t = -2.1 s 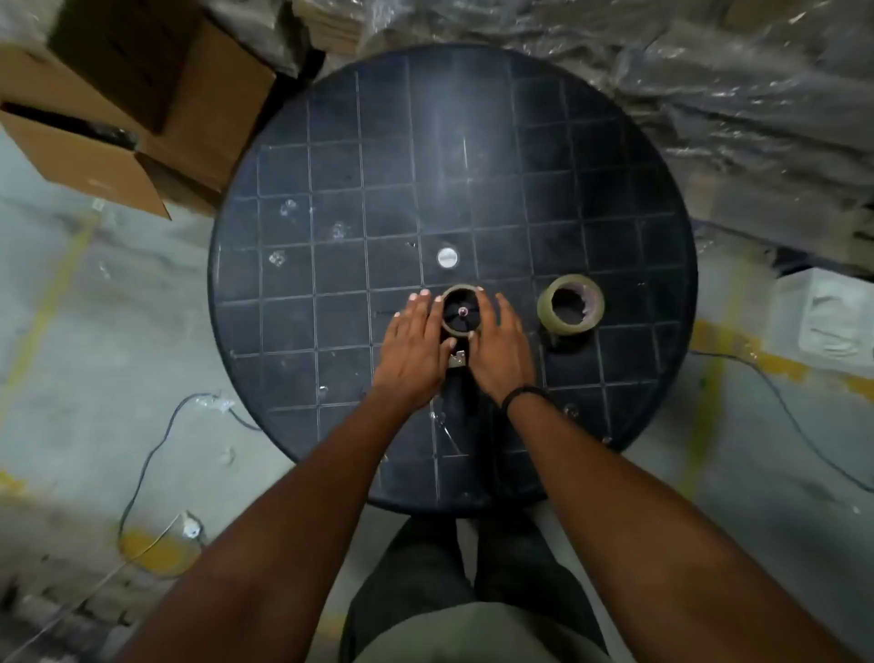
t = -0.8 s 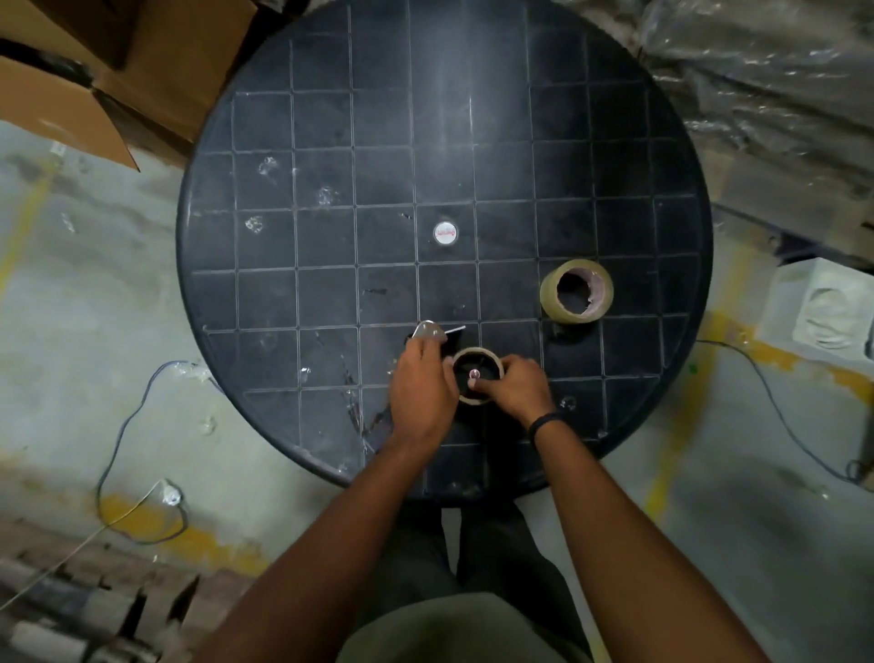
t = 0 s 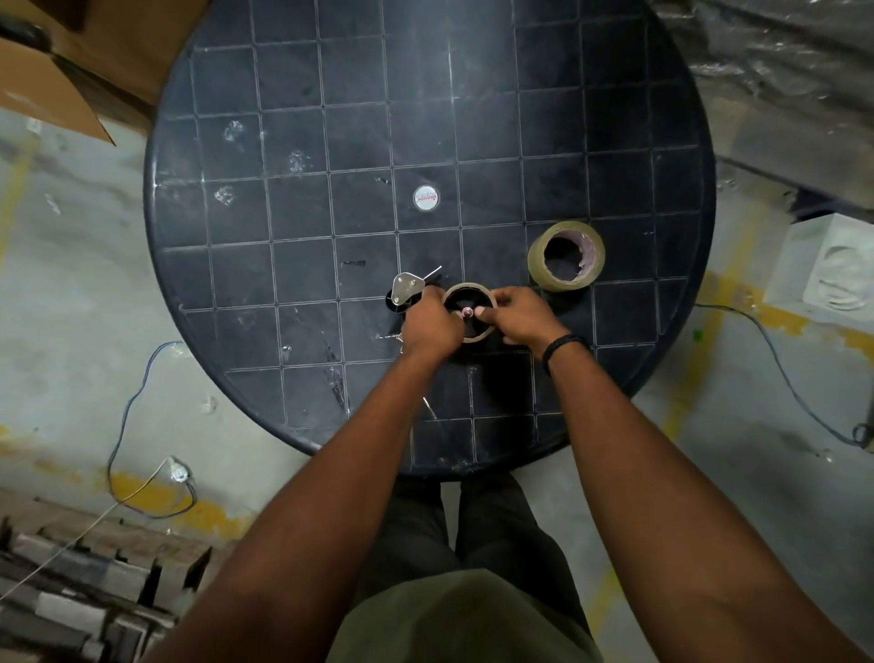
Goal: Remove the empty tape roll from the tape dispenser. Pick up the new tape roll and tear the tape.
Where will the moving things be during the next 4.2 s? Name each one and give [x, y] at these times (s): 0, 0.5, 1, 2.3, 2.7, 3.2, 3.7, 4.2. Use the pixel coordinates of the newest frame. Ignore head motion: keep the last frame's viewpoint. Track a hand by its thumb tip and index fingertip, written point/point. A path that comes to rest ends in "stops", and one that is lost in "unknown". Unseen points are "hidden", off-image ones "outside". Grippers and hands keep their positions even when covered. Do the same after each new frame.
empty cardboard tape core: [468, 313] [468, 314] [473, 317] [560, 335] stops
full roll of clear yellowish tape: [565, 256] [565, 256] [565, 256] [566, 255] [535, 276] [480, 313] [480, 297] [468, 286]
left hand: [459, 314]/[444, 302] [458, 316]/[437, 306] [454, 320]/[436, 307] [521, 312]/[511, 306] [535, 280]/[521, 283] [464, 330]/[449, 322] [455, 312]/[436, 262] [458, 319]/[461, 318]
right hand: [474, 310]/[475, 309] [473, 320]/[480, 326] [480, 322]/[490, 315] [560, 249]/[572, 282] [557, 290]/[570, 263] [507, 322]/[521, 284] [502, 319]/[523, 278] [474, 328]/[509, 261]

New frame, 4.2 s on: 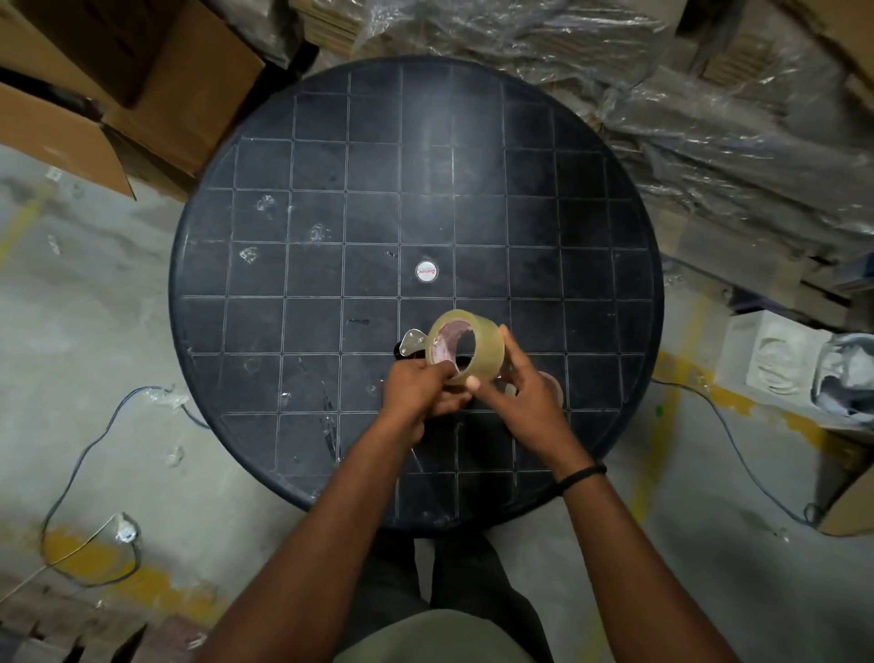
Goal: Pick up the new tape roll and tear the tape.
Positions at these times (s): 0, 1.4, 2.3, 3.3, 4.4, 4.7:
full roll of clear yellowish tape: [464, 347] [472, 441] [466, 410] [448, 391] [451, 387] [460, 387]
left hand: [454, 375]/[456, 375] [459, 436]/[459, 417] [460, 402]/[442, 382] [465, 419]/[457, 405] [466, 414]/[457, 396] [479, 412]/[472, 400]
right hand: [470, 382]/[500, 328] [479, 455]/[478, 368] [480, 417]/[481, 371] [487, 400]/[483, 388] [488, 395]/[485, 375] [505, 389]/[495, 374]

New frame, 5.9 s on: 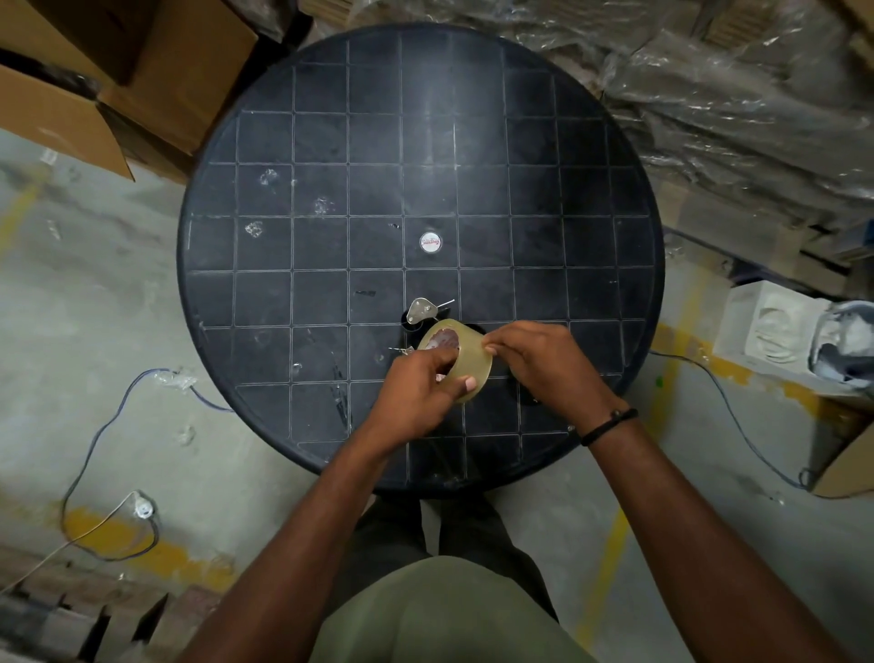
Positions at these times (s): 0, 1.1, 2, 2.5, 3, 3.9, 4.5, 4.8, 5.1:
full roll of clear yellowish tape: [455, 358] [465, 353] [506, 355] [499, 338] [497, 377] [487, 366] [479, 386] [477, 412] [472, 399]
left hand: [475, 380]/[469, 367] [490, 373]/[479, 363] [470, 364]/[465, 338] [460, 330]/[462, 355] [455, 386]/[459, 393] [446, 349]/[448, 381] [439, 359]/[448, 359] [439, 402]/[441, 394] [429, 378]/[436, 379]
right hand: [492, 348]/[483, 339] [509, 352]/[515, 348] [506, 363]/[516, 319] [510, 354]/[509, 297] [520, 396]/[507, 337] [511, 385]/[503, 324] [470, 428]/[481, 409] [466, 458]/[482, 383] [458, 439]/[483, 417]

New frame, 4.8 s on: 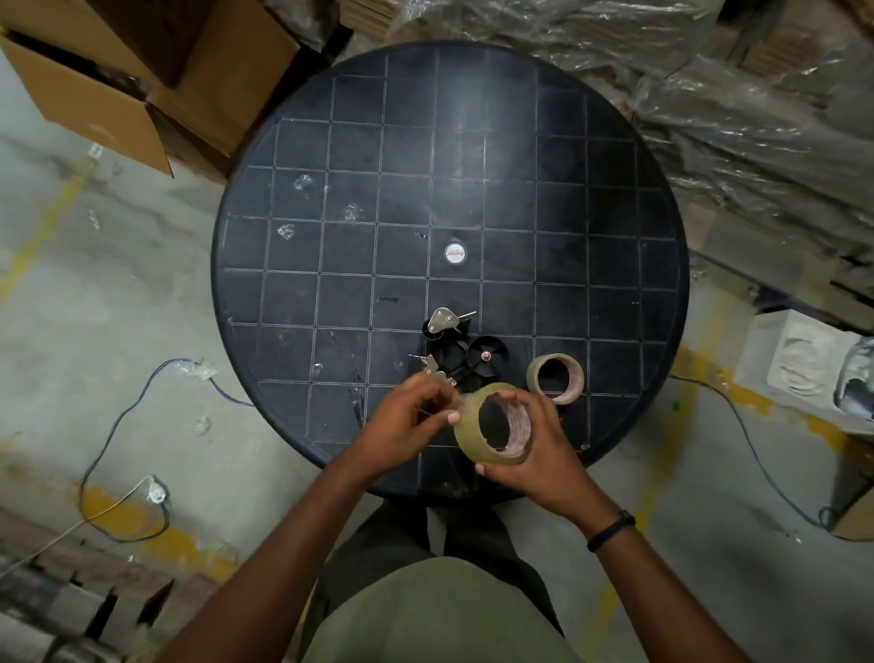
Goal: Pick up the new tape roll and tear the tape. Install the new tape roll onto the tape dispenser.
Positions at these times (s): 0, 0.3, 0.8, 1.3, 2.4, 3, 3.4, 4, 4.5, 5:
full roll of clear yellowish tape: [494, 425] [489, 412] [499, 408] [489, 411] [516, 389] [509, 377] [501, 371] [492, 377] [515, 385] [515, 369]
left hand: [457, 412]/[459, 404] [449, 388]/[456, 390] [453, 397]/[458, 391] [442, 387]/[447, 387] [499, 413]/[498, 406] [453, 388]/[466, 373] [444, 371]/[454, 381] [449, 396]/[450, 386] [424, 356]/[428, 353] [392, 348]/[393, 344]
right hand: [480, 470]/[501, 396] [474, 450]/[500, 430] [466, 449]/[503, 438] [463, 456]/[495, 440] [563, 367]/[514, 380] [523, 367]/[519, 359] [513, 361]/[512, 341] [506, 375]/[511, 336] [534, 382]/[525, 351] [535, 368]/[533, 339]

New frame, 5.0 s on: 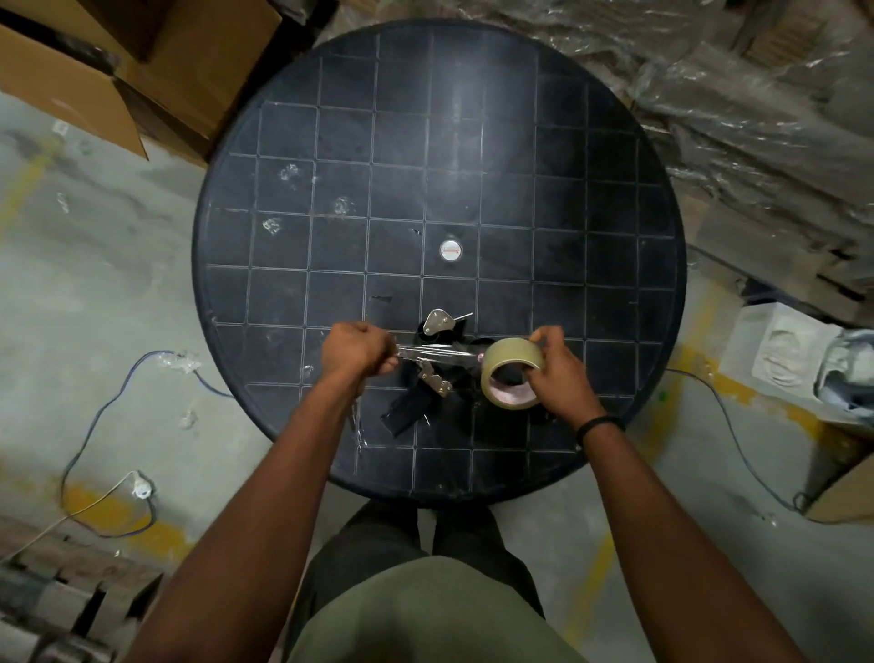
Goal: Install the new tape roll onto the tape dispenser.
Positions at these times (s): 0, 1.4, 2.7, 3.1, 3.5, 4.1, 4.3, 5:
full roll of clear yellowish tape: [512, 373] [484, 360] stops
left hand: [386, 353]/[388, 348] [367, 341]/[365, 325] [481, 374]/[480, 392] [486, 381]/[484, 412] [415, 312]/[388, 318] [397, 321]/[392, 312] [400, 315]/[396, 312] [444, 306]/[442, 294]
right hand: [533, 373]/[532, 343] [493, 346]/[491, 331] [489, 332]/[485, 338] [481, 332]/[491, 337] [487, 332]/[494, 329] [490, 330]/[493, 329] [478, 349]/[487, 325] [479, 351]/[480, 321]

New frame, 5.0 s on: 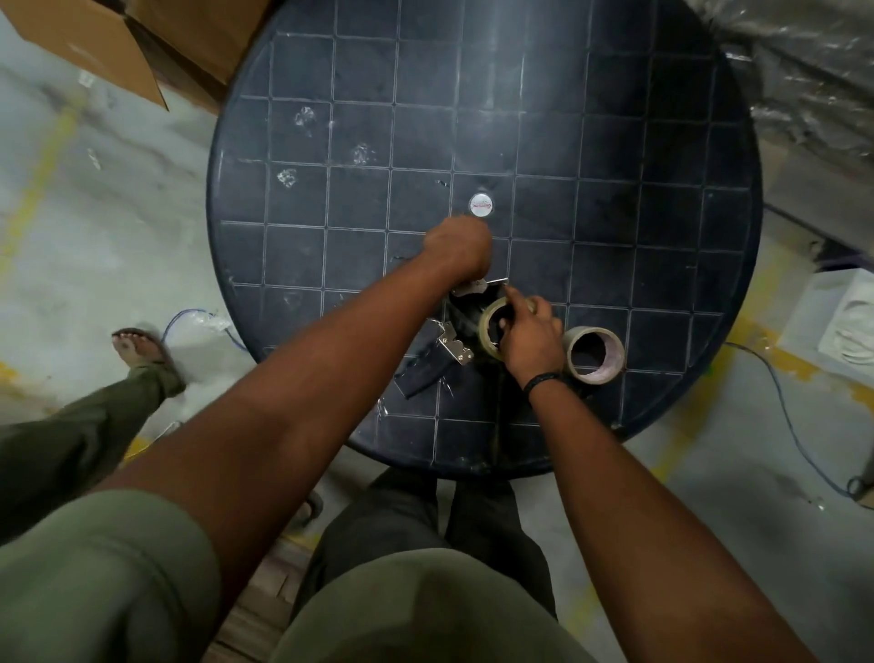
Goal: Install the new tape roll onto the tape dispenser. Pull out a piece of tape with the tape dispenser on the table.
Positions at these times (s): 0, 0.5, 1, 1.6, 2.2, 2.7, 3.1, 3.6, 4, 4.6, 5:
black handheld tape dispenser: [462, 323] [464, 324] [464, 319] [461, 312] [457, 318] [465, 314] [465, 328] [453, 244] [419, 249] [423, 270] [421, 267]
full roll of clear yellowish tape: [507, 328] [516, 324] [516, 324] [516, 324] [516, 324] [516, 324] [513, 323] [485, 186] [419, 198] [417, 222] [414, 217]
left hand: [471, 268]/[469, 255] [473, 305]/[472, 292] [476, 296]/[460, 273] [464, 264]/[446, 258] [458, 263]/[452, 255] [476, 293]/[469, 273] [480, 299]/[453, 287] [418, 205]/[386, 189] [372, 316]/[373, 301] [374, 337]/[376, 303] [377, 341]/[376, 306]
right hand: [509, 319]/[511, 286] [510, 354]/[558, 352] [489, 339]/[542, 353] [428, 347]/[485, 298] [442, 298]/[471, 271] [429, 370]/[464, 383] [431, 364]/[433, 363] [428, 285]/[431, 294] [401, 286]/[413, 300] [399, 292]/[417, 311] [402, 291]/[422, 307]

